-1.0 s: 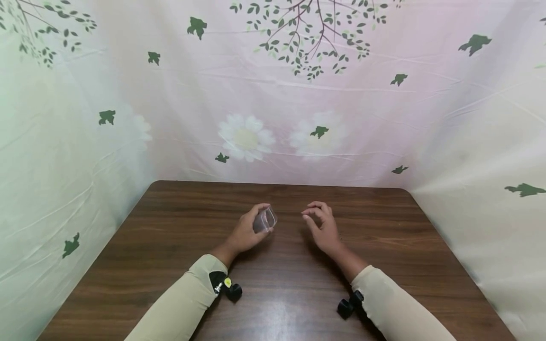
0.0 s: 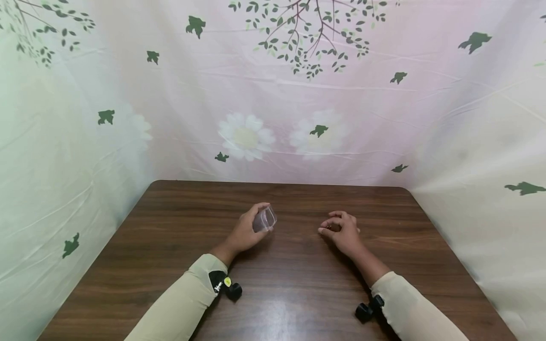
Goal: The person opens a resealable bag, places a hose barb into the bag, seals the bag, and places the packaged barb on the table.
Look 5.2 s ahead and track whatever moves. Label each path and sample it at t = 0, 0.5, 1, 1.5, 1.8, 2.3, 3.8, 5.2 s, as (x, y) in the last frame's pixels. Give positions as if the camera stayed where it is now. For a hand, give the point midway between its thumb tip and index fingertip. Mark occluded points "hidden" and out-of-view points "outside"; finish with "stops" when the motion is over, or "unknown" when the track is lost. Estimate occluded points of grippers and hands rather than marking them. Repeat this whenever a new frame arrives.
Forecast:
small metal hose barb: (321, 233) (321, 234) (314, 220) (292, 216) (282, 213) hidden hidden hidden
right hand: (326, 231) (326, 234) (319, 223) (297, 218) (286, 216) (277, 216) (333, 212) (337, 222)

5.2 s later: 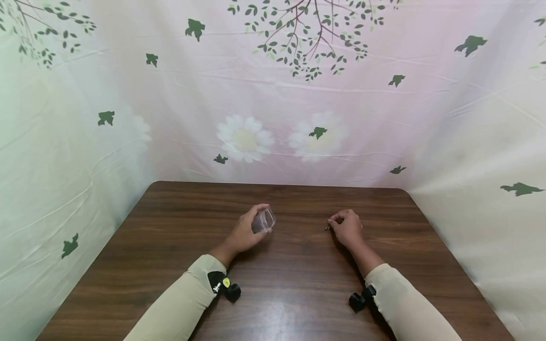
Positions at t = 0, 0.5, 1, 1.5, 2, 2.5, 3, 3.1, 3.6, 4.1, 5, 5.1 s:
small metal hose barb: (328, 221) (326, 213) (303, 211) (281, 216) hidden hidden hidden hidden hidden hidden hidden hidden
small metal hose barb: (326, 229) (326, 229) (326, 229) (326, 229) (326, 229) (326, 229) (326, 229) (326, 229) (326, 229) (323, 228) (299, 217) (294, 217)
right hand: (336, 223) (332, 216) (308, 213) (286, 218) (279, 219) (300, 215) (328, 216) (330, 218) (330, 227) (330, 229) (303, 219) (298, 220)

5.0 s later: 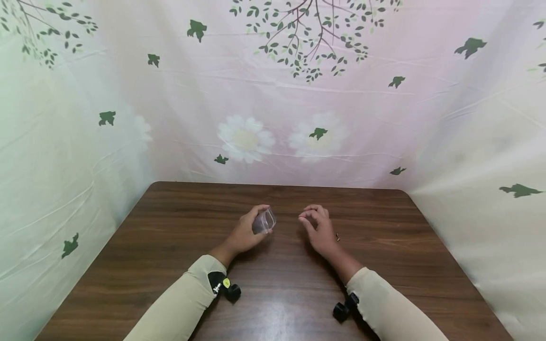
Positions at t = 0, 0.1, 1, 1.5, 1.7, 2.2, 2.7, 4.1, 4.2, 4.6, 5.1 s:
small metal hose barb: (330, 229) (330, 229) (330, 229) (330, 229) (330, 229) (330, 229) (327, 230) (286, 220) (283, 220) hidden hidden
right hand: (304, 220) (298, 221) (281, 218) (306, 217) (319, 217) (335, 221) (335, 230) (290, 220) (287, 220) (276, 219) (293, 215)

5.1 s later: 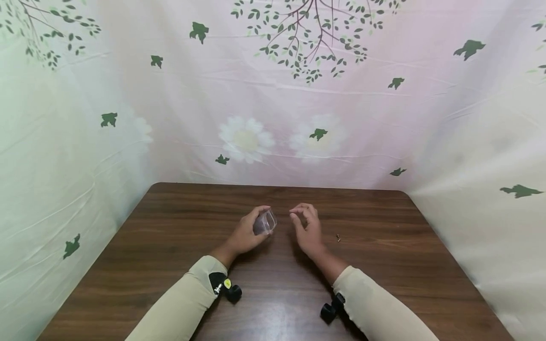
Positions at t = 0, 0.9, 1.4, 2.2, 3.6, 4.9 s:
small metal hose barb: (338, 236) (338, 236) (338, 236) (335, 237) (295, 216) hidden
right hand: (294, 215) (338, 217) (346, 229) (344, 240) (299, 218) (309, 217)

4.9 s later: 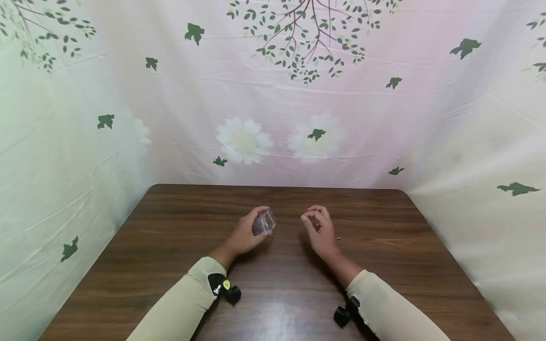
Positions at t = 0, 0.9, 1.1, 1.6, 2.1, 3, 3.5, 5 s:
small metal hose barb: (339, 239) (339, 239) (339, 239) (339, 239) (336, 238) (309, 220) (285, 217) hidden
left hand: (273, 221) (273, 222) (273, 222) (273, 223) (273, 223) (272, 222) (272, 222) (268, 211)
right hand: (307, 219) (337, 227) (339, 230) (343, 240) (344, 241) (314, 223) (289, 219) (274, 225)

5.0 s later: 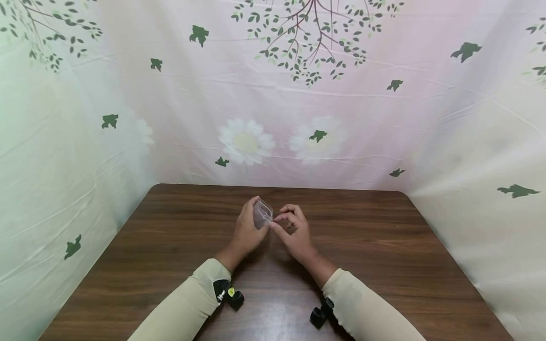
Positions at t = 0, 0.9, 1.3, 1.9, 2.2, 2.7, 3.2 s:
clear resealable plastic bag: (263, 216) (274, 228) (278, 232) (280, 233) stops
left hand: (269, 211) (268, 212) (267, 217) (269, 218) (271, 218) (279, 221) (285, 225)
right hand: (276, 225) (292, 215) (299, 214) (302, 220) (301, 220) (298, 221) (293, 226)

